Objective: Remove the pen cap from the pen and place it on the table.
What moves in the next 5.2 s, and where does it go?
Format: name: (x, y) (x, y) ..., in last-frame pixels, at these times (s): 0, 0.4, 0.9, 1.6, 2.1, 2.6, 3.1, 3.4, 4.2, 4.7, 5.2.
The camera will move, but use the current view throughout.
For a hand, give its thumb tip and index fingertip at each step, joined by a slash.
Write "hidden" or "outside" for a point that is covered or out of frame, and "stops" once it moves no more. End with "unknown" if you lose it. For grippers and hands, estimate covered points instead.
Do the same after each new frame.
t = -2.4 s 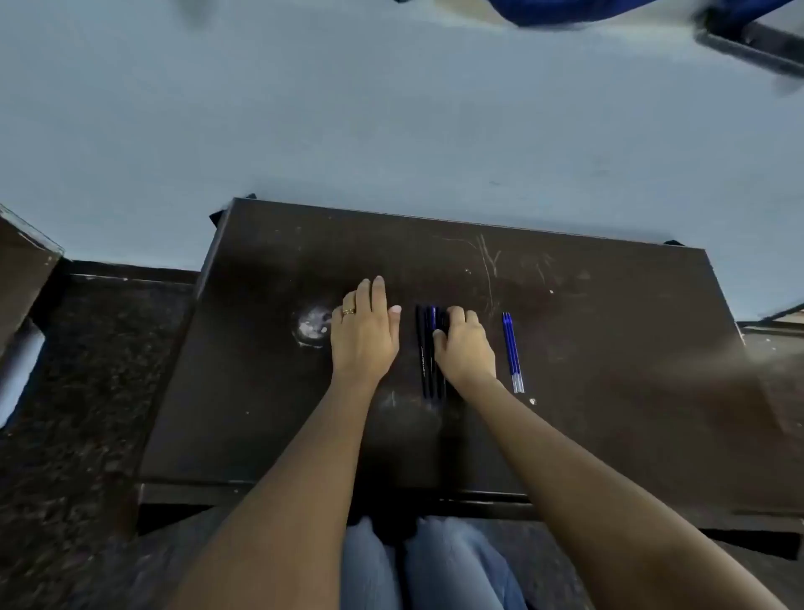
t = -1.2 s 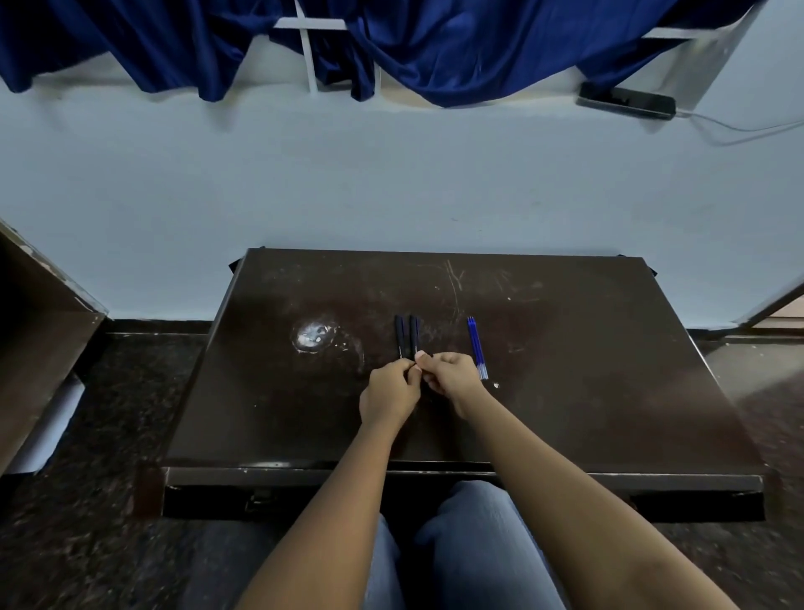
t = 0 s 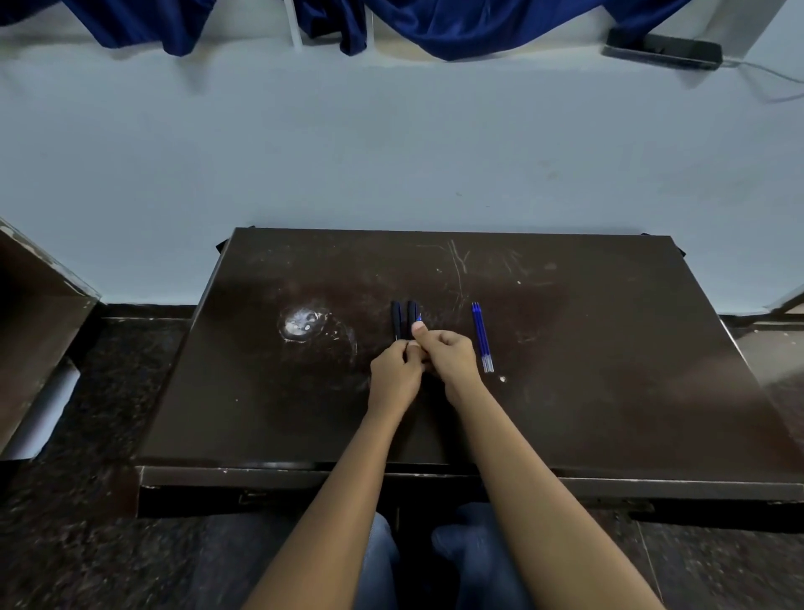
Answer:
black pen barrel: (416, 345) (417, 331) (422, 322) (403, 325) (407, 322) (410, 320) (410, 323) (411, 324) (400, 326) (403, 324) (399, 315)
black pen grip with blue tip: (418, 321) (420, 311) (425, 299) (418, 300) (413, 301) (415, 301) (411, 296) (432, 289) (436, 348) (434, 356) (434, 356)
blue ink cartridge: hidden hidden hidden hidden hidden hidden hidden (415, 313) (406, 305) (411, 299) (463, 267)
left hand: (410, 342)/(423, 353) (411, 329)/(424, 347) (418, 317)/(436, 335) (398, 326)/(416, 342) (406, 319)/(419, 332) (405, 318)/(420, 331) (402, 316)/(412, 323) (412, 331)/(423, 333) (389, 328)/(409, 337) (402, 324)/(413, 332) (402, 321)/(418, 325)
right hand: (415, 326)/(414, 345) (406, 316)/(411, 321) (413, 299)/(417, 316) (401, 311)/(395, 310) (405, 306)/(402, 307) (407, 308)/(403, 305) (394, 304)/(394, 307) (431, 292)/(422, 284) (432, 352)/(439, 352) (400, 315)/(407, 320) (474, 265)/(470, 259)

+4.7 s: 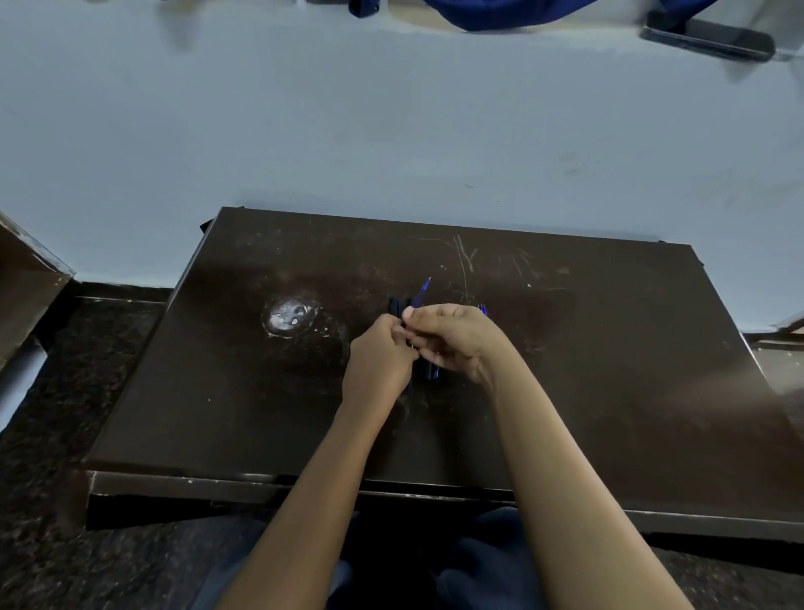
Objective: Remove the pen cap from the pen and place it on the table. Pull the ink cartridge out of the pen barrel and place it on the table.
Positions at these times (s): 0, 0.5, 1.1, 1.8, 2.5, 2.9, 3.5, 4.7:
black pen barrel: (403, 326) (399, 315) (395, 302) (398, 303) (403, 309) (407, 308) (412, 312) (407, 301)
blue ink cartridge: (418, 298) (479, 263) (413, 278) (412, 276) (422, 280) stops
blue ink cartridge: hidden hidden hidden hidden hidden (482, 334) (452, 259) (424, 281)
left hand: (402, 325)/(414, 335) (402, 322)/(420, 327) (386, 303)/(398, 303) (392, 306)/(405, 307) (398, 318)/(405, 318) (400, 319)/(410, 318) (399, 307)/(411, 303) (395, 302)/(418, 309)
right hand: (401, 315)/(408, 321) (487, 263)/(481, 256) (434, 279)/(424, 278) (431, 276)/(421, 276) (476, 323)/(495, 329) (473, 332)/(498, 338) (466, 245)/(452, 247) (420, 351)/(439, 350)

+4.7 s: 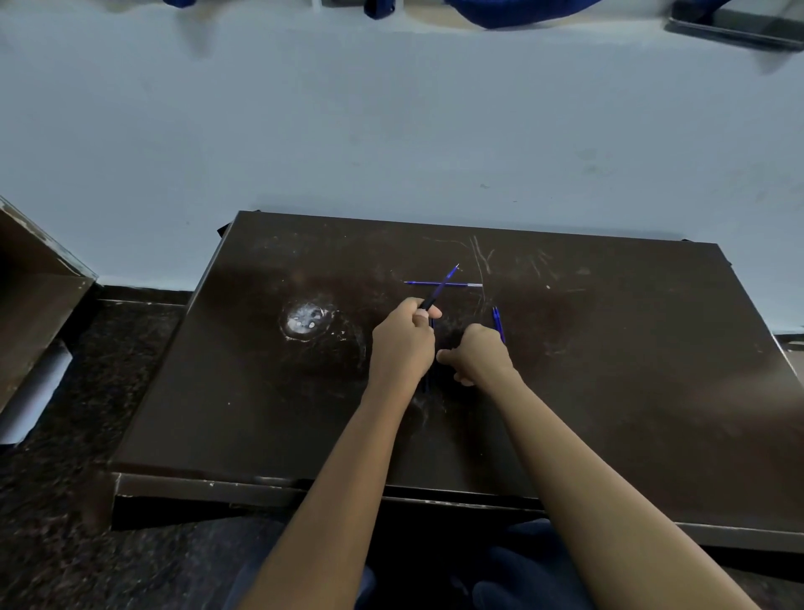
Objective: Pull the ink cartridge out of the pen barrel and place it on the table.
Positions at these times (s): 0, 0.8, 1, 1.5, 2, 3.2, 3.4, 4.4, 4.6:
black pen barrel: (426, 304) (424, 307) (424, 308) (423, 307) (428, 308) (449, 303) (443, 308) (439, 312) (421, 325)
black pen grip with blue tip: hidden (485, 266) (481, 260) (465, 266) (452, 283) (479, 285) (473, 288) (464, 293) (464, 294)
blue ink cartridge: (443, 284) (443, 288) (443, 289) (440, 292) (435, 300) hidden hidden hidden hidden
left hand: (413, 306)/(437, 312) (409, 308)/(434, 312) (409, 309)/(431, 311) (408, 308)/(434, 313) (413, 311)/(436, 320) (435, 303)/(446, 315) (429, 293)/(436, 317) (426, 305)/(442, 324) (442, 306)/(436, 315)
right hand: (438, 354)/(457, 354) (497, 257)/(489, 260) (495, 252)/(486, 254) (474, 257)/(466, 257) (460, 277)/(452, 275) (480, 288)/(479, 277) (473, 285)/(474, 280) (462, 284)/(461, 285) (460, 287)/(459, 287)

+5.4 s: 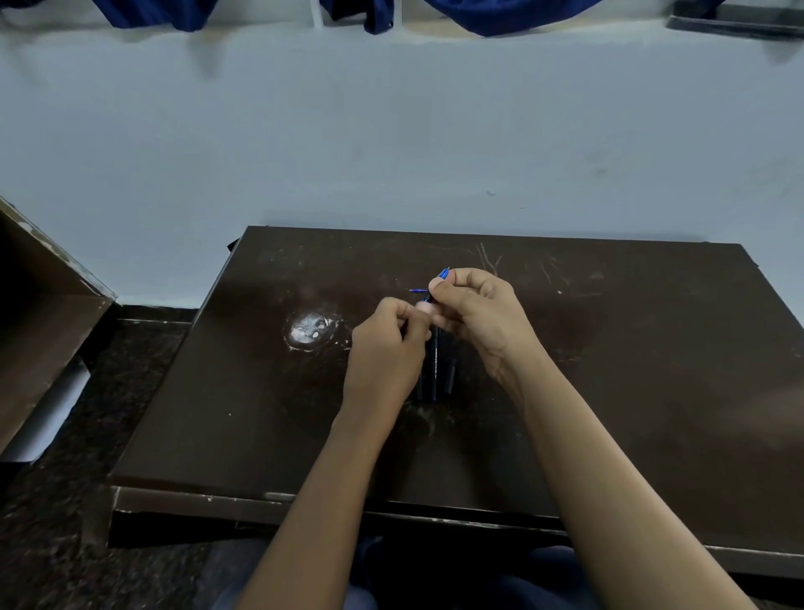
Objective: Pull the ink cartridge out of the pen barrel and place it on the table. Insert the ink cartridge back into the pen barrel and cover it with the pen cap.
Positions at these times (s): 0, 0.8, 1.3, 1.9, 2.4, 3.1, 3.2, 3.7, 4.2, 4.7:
black pen cap with blue clip: (450, 379) (450, 379) (450, 379) (450, 379) (450, 379) (453, 355) (453, 351) (456, 332) (466, 282) (426, 290)
black pen grip with blue tip: (437, 284) (443, 281) (445, 279) (439, 284) (439, 284) (427, 302) (429, 303) (432, 304) (441, 307) hidden
left hand: (422, 301)/(424, 320) (437, 304)/(433, 317) (432, 298)/(444, 322) (416, 304)/(435, 325) (417, 308)/(437, 331) (398, 319)/(414, 337) (401, 320)/(415, 337) (405, 321)/(418, 334) (411, 324)/(425, 339) (411, 311)/(418, 336)
right hand: (431, 281)/(434, 284) (436, 277)/(435, 279) (432, 276)/(436, 284) (428, 281)/(431, 292) (428, 282)/(424, 284) (450, 369)/(443, 361) (446, 372)/(447, 365) (460, 335)/(463, 311) (466, 284)/(477, 262) (421, 301)/(431, 271)

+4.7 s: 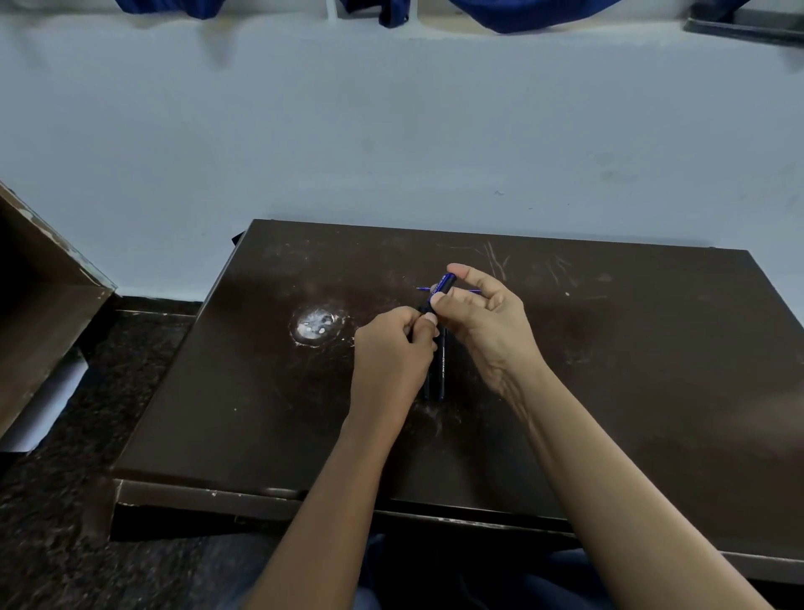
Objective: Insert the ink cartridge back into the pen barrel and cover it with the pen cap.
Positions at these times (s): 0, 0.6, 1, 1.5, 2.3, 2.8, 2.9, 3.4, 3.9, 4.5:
black pen barrel: (421, 317) (438, 326) (458, 363) (474, 375) (477, 359) (482, 373) stops
black pen cap with blue clip: (442, 288) (446, 295) (467, 315) (472, 336) (475, 323) stops
black pen barrel: (441, 363) (441, 363) (441, 363) (441, 363) (441, 363) (442, 357) (441, 358) (440, 339) (416, 317) (422, 333)
black pen cap with blue clip: (442, 323) (442, 323) (442, 323) (442, 323) (442, 323) (442, 320) (441, 322) (443, 308) (424, 291) (446, 312)
left hand: (424, 310)/(429, 334) (433, 335)/(449, 330) (452, 352)/(433, 327) (442, 345)/(434, 332) (439, 341)/(433, 330) (430, 337)/(425, 327) (428, 337)/(425, 327) (409, 319)/(415, 320) (400, 311)/(417, 321) (440, 320)/(439, 341)
right hand: (434, 299)/(444, 269) (445, 306)/(459, 285) (453, 343)/(460, 346) (468, 356)/(479, 345) (479, 370)/(484, 347) (433, 374)/(450, 364) (436, 376)/(451, 366) (430, 355)/(439, 369) (427, 319)/(420, 329) (434, 300)/(429, 319)

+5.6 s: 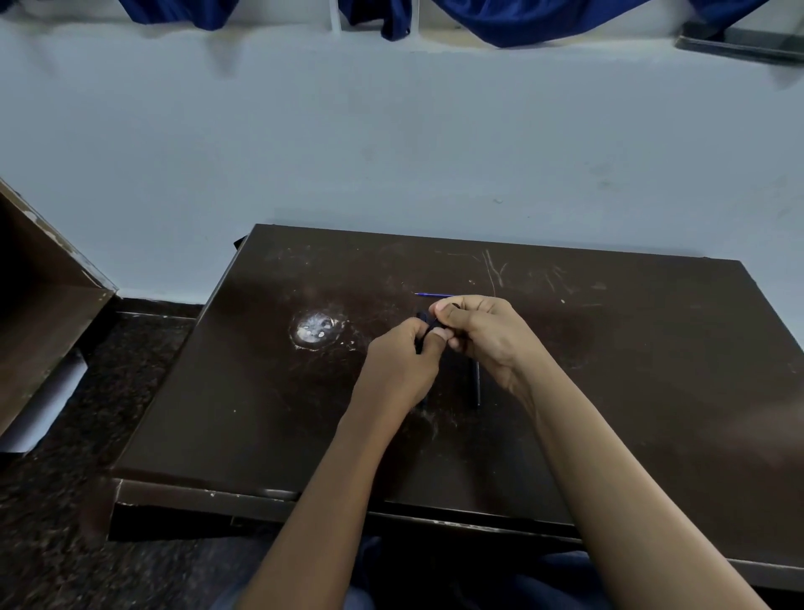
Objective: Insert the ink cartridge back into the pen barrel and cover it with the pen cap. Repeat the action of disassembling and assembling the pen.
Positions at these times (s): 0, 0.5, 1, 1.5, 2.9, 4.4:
black pen barrel: (423, 338) (434, 320) (418, 327) (408, 310) (439, 318) (444, 316)
black pen cap with blue clip: (446, 317) (458, 304) (469, 308) (448, 388) (454, 379) (454, 379)
left hand: (440, 324)/(438, 348) (440, 313)/(429, 336) (421, 320)/(421, 344) (413, 300)/(417, 312) (438, 311)/(448, 341) (435, 317)/(439, 329)
right hand: (436, 307)/(427, 317) (447, 303)/(437, 297) (475, 308)/(473, 304) (447, 393)/(454, 375) (442, 300)/(440, 309) (451, 316)/(440, 301)

